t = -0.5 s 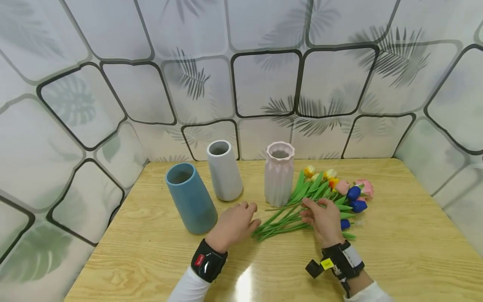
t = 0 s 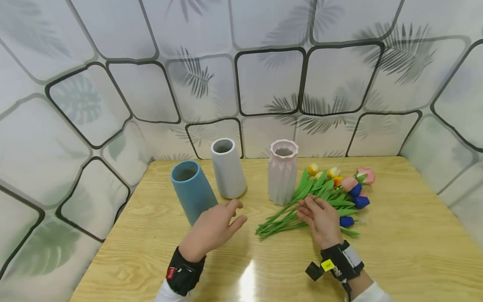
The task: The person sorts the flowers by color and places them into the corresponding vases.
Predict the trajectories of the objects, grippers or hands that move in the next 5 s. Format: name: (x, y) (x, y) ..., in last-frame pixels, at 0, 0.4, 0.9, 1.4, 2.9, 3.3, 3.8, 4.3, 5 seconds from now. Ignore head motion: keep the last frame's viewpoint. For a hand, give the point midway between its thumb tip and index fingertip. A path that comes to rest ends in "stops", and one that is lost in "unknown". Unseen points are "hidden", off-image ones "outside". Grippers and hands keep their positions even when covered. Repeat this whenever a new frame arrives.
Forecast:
pink rose: (365, 176) (380, 151) (379, 149) (416, 143) (298, 141) (221, 117) (184, 112) (200, 130) (197, 133)
left hand: (245, 214) (218, 205) (175, 184) (191, 191) stops
right hand: (306, 197) (307, 192) (304, 194) (308, 188) (192, 171) (191, 170) (192, 167) (203, 164) (231, 190)

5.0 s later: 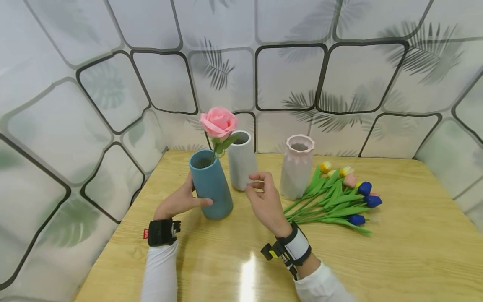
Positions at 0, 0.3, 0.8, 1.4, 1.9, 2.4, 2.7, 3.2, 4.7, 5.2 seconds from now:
orange-yellow tulip: hidden hidden hidden hidden hidden hidden (350, 173) (370, 138) (358, 182) (311, 123)
left hand: (206, 180) (206, 182) (208, 182) (207, 181) (207, 181) (207, 192) (210, 202) (253, 201) (290, 171) (290, 171)
right hand: (248, 181) (267, 189) (332, 177) (317, 202) (313, 206) (315, 184) (318, 177) (318, 175) (315, 147) (303, 144)

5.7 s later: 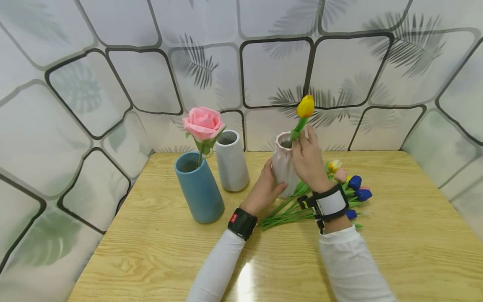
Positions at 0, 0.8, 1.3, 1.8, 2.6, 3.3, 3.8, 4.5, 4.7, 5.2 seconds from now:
orange-yellow tulip: (306, 107) (309, 119) stops
bright yellow tulip: (349, 180) (349, 180) (349, 180) (349, 180) (349, 180) (349, 180) (346, 178) (340, 159) (338, 153) (357, 121)
right hand: (295, 133) (302, 148) (301, 160) (306, 178) (298, 199) (300, 205) (301, 185) (305, 175) (299, 172) (294, 170)

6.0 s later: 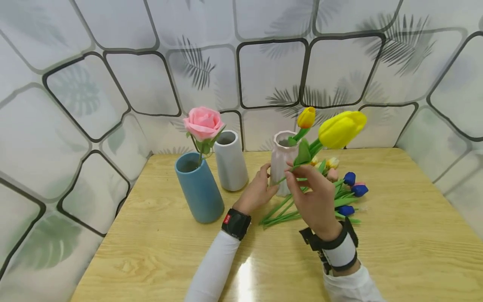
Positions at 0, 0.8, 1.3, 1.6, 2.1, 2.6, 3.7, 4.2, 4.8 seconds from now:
bright yellow tulip: (342, 130) (309, 216) (309, 121) (295, 114) (291, 112) (287, 114) (283, 119) stops
right hand: (287, 173) (284, 157) (287, 139) (287, 145) (286, 143) (290, 144) (295, 164) (297, 165) (300, 188)

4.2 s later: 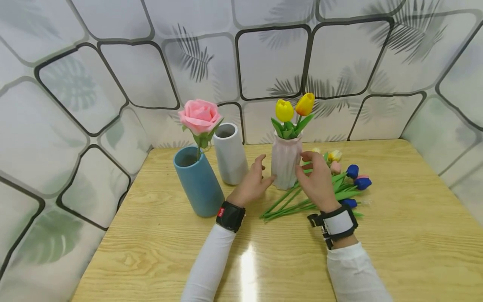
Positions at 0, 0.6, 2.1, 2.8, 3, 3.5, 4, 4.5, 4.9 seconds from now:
cream tulip: hidden (322, 160) (322, 160) (324, 163) (324, 162) (328, 156) (325, 164) (351, 175) (328, 192)
right hand: (298, 159) (302, 182) (293, 198) (291, 194) (290, 196) (295, 187) (286, 180) (276, 188) (276, 187)

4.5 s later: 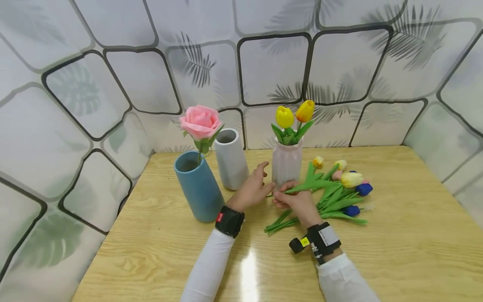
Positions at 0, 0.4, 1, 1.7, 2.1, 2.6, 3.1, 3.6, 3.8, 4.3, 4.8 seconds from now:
cream tulip: (352, 180) (328, 196) (375, 272) (358, 225) (331, 158) (321, 123) (290, 120) stops
right hand: (277, 192) (277, 191) (298, 177) (294, 153) (289, 144) (289, 142) (298, 143) (296, 170) (296, 177) (303, 183) (313, 197)

